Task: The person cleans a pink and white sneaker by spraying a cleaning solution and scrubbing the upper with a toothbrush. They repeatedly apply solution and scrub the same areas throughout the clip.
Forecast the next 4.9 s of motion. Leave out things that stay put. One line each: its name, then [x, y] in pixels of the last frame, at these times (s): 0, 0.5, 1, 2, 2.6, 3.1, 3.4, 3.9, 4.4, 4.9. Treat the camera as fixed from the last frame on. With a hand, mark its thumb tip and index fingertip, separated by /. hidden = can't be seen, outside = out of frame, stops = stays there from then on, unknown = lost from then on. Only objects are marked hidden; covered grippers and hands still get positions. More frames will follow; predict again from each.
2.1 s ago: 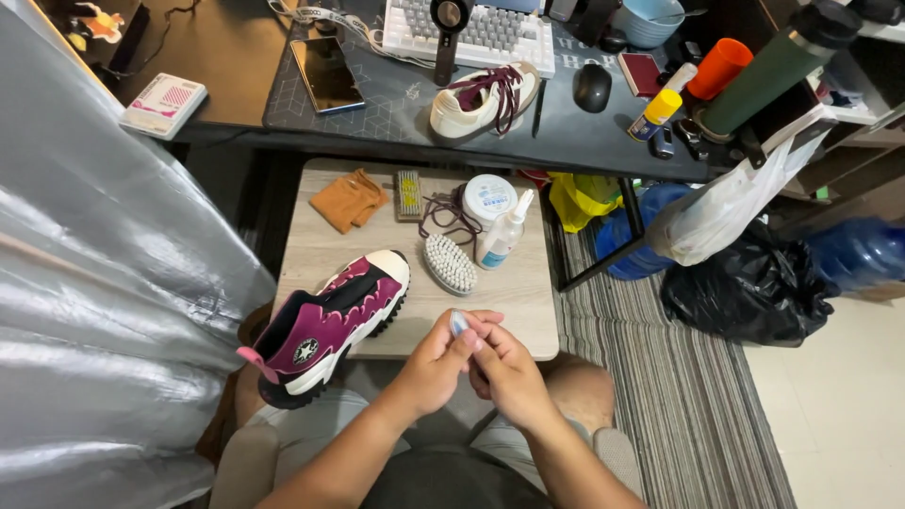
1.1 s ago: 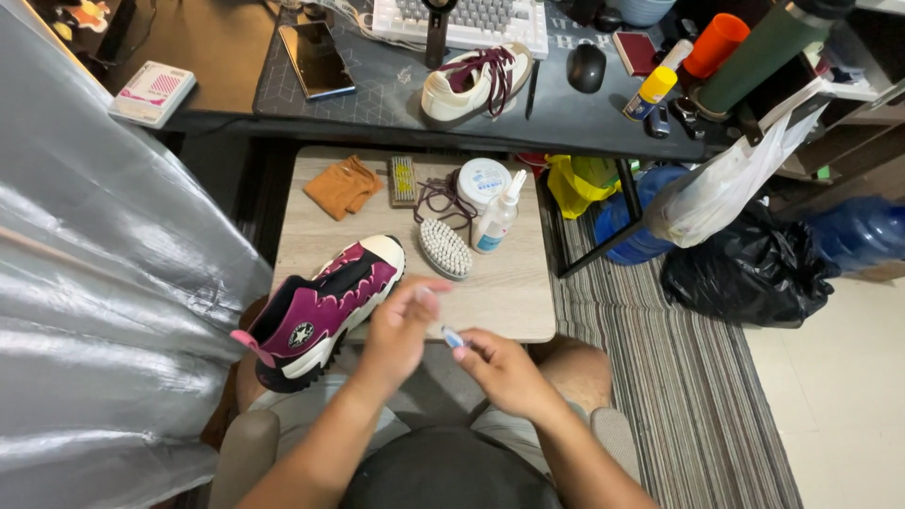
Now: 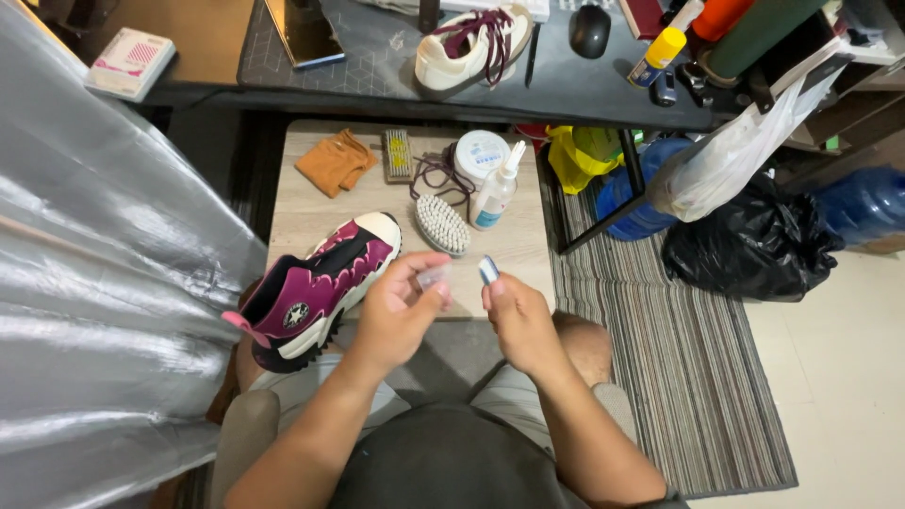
pink and white high-top sneaker: [320, 291] [320, 291] [320, 291] [320, 291] [320, 291] [320, 291] [337, 272] [332, 274] [333, 273] [307, 287]
blue toothbrush: [499, 294] [505, 309] [511, 324] [527, 249] [442, 344] [420, 324] [472, 279] [471, 276] [470, 287] [470, 287]
small clear toothbrush cap: [433, 276] [444, 293] [463, 321] [515, 245] [518, 238] stops
clear spray bottle with blue label: [495, 192] [495, 192] [495, 192] [495, 192] [495, 192] [495, 192] [495, 192] [495, 192] [495, 192] [512, 234]
left hand: [446, 286]/[444, 254] [459, 303]/[461, 275] [474, 329]/[482, 307] [438, 319]/[414, 339] [442, 312]/[449, 311] [431, 325]/[423, 329] [360, 292]/[318, 247] [341, 303]/[291, 274] [335, 285]/[319, 286] [293, 266]/[306, 249]
right hand: [498, 276]/[484, 311] [488, 294]/[495, 329] [478, 325]/[477, 301] [513, 257]/[523, 245] [431, 329]/[421, 343] [427, 332]/[420, 345] [487, 290]/[474, 274] [476, 288]/[478, 268] [477, 184]/[545, 141] [509, 209]/[527, 166]

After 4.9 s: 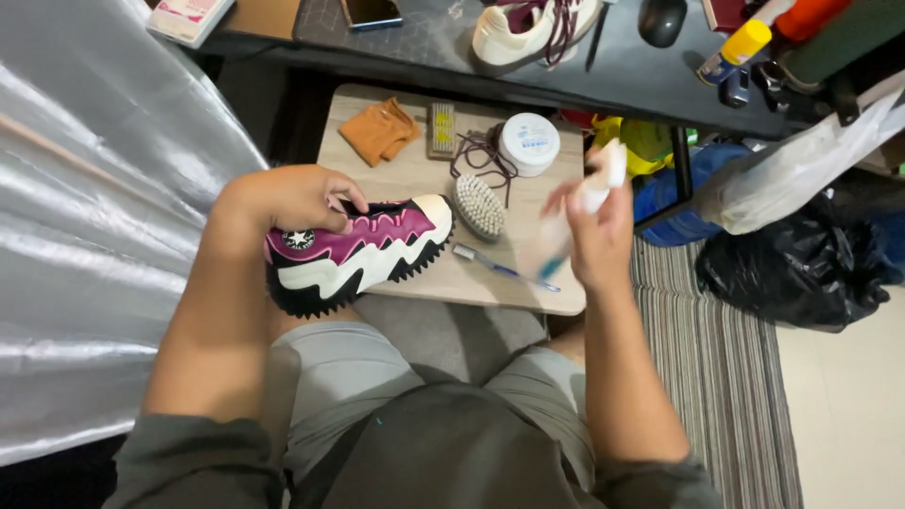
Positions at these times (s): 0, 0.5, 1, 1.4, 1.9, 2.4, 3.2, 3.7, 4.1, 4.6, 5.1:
pink and white high-top sneaker: [353, 252] [367, 254] [364, 254] [364, 256] [365, 254] [360, 247] [390, 245] [403, 293] [406, 297] [416, 300] [420, 286]
blue toothbrush: [506, 270] [506, 270] [506, 270] [506, 270] [506, 270] [506, 270] [508, 241] [439, 254] [430, 256] [420, 233] [429, 240]
clear spray bottle with blue label: [568, 223] [466, 324] [445, 313] [443, 309] [440, 313] [566, 195] [519, 161] stops
left hand: [346, 228]/[358, 214] [362, 228]/[377, 221] [360, 227]/[374, 222] [362, 229]/[375, 222] [362, 226]/[375, 218] [355, 216]/[359, 211] [371, 227]/[373, 224] [392, 284]/[408, 260] [390, 288]/[408, 264] [397, 298]/[413, 267] [403, 297]/[419, 264]
right hand: [572, 198]/[597, 155] [450, 277]/[433, 263] [420, 262]/[405, 261] [419, 256]/[407, 258] [413, 263]/[399, 260] [580, 169]/[612, 154] [521, 254]/[518, 242] [475, 273]/[466, 264] [459, 266]/[459, 259] [453, 244]/[459, 241] [460, 221]/[478, 244]

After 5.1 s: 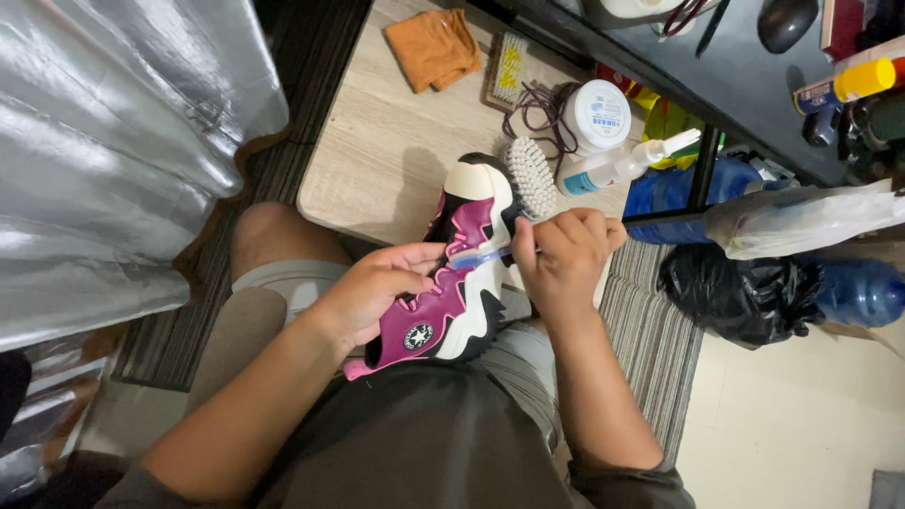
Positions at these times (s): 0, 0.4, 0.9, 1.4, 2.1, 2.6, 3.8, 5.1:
blue toothbrush: [505, 253] [513, 250] [514, 254] [533, 253] [543, 245] [540, 251] [556, 246] [538, 268]
left hand: [436, 295]/[456, 253] [437, 288]/[455, 256] [430, 266]/[448, 246] [416, 243]/[461, 235] [414, 230]/[468, 231] [418, 225]/[475, 230] [410, 217]/[471, 227] [410, 220]/[469, 227]

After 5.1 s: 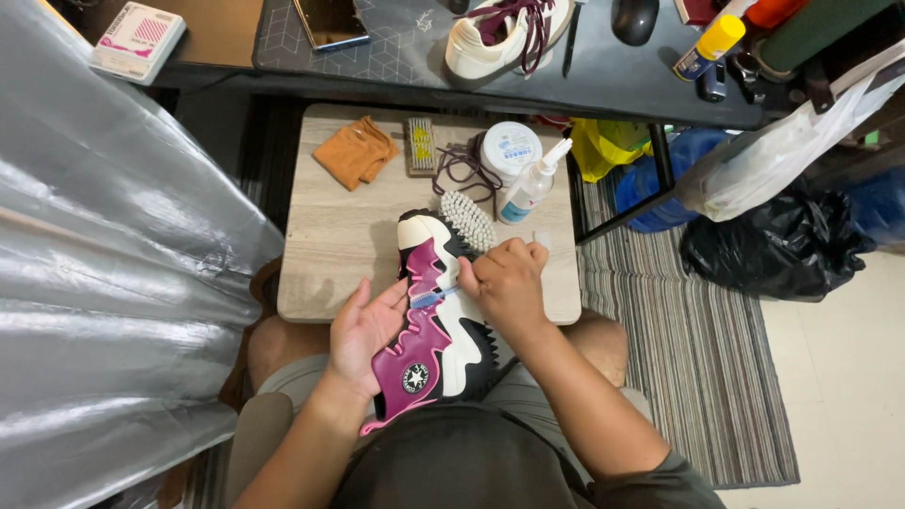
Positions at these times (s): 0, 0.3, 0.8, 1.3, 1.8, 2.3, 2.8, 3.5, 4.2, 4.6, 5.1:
blue toothbrush: [458, 288] [467, 271] [462, 283] [465, 276] [475, 263] [477, 263] [471, 269] [477, 266] [460, 282] [472, 270] [459, 282]
right hand: [459, 259]/[481, 285] [473, 244]/[493, 270] [463, 255]/[483, 283] [467, 250]/[488, 277] [478, 238]/[499, 261] [480, 236]/[500, 261] [477, 246]/[497, 273] [477, 241]/[501, 267] [458, 259]/[483, 280] [471, 246]/[494, 269] [457, 259]/[484, 280]

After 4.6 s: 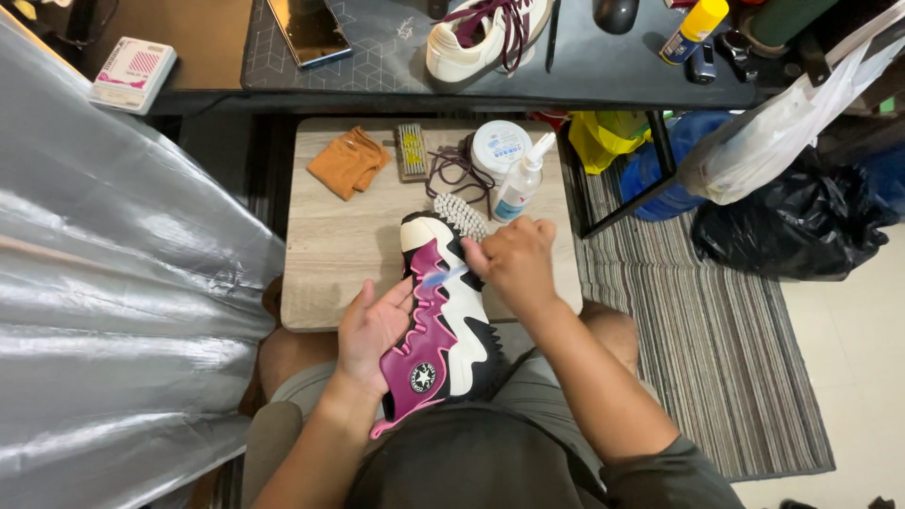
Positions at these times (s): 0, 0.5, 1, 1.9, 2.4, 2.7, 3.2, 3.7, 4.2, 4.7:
pink and white high-top sneaker: [441, 320] [444, 321] [455, 322] stops
blue toothbrush: [467, 267] [455, 280] [470, 281] [490, 282] [496, 270] [481, 295] [487, 293] [490, 292] [489, 285] [493, 286]
left hand: [368, 286]/[427, 275] [370, 285]/[430, 275] [382, 284]/[446, 268] [390, 277]/[458, 267] [387, 277]/[456, 268] [389, 280]/[458, 272] [392, 276]/[458, 270] stops
right hand: [464, 244]/[489, 265] [450, 257]/[480, 276] [470, 256]/[496, 281] [498, 260]/[513, 295] [500, 257]/[513, 286] [483, 277]/[499, 306] [489, 274]/[505, 306] [494, 277]/[509, 307] [495, 270]/[508, 302] [496, 269]/[512, 298]

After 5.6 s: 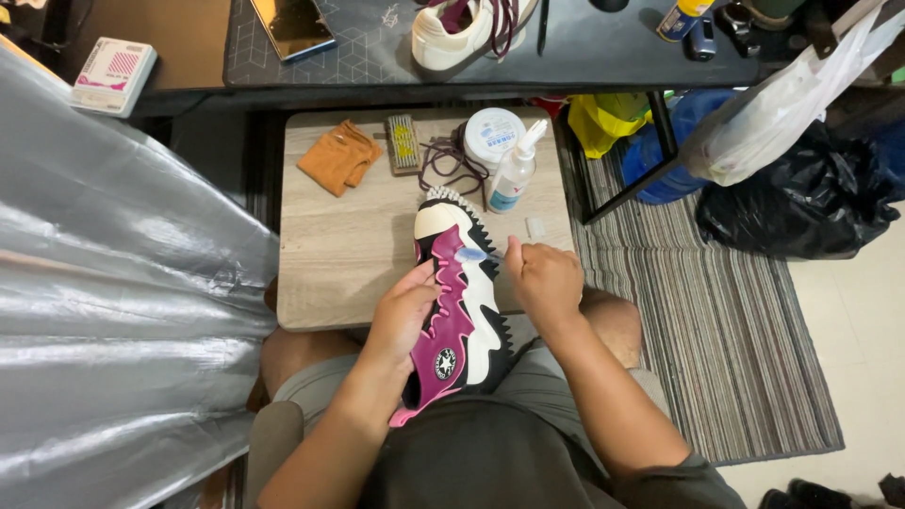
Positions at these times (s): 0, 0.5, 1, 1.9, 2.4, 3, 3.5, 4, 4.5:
blue toothbrush: [503, 259] [496, 254] [496, 248] [494, 265] [500, 251] [506, 248] [480, 270] [494, 257] [504, 249]
right hand: [513, 246]/[528, 275] [492, 233]/[518, 257] [488, 225]/[521, 240] [482, 241]/[516, 259] [493, 225]/[520, 249] [506, 224]/[531, 248] [476, 247]/[502, 275] [495, 232]/[515, 261] [507, 226]/[530, 254]

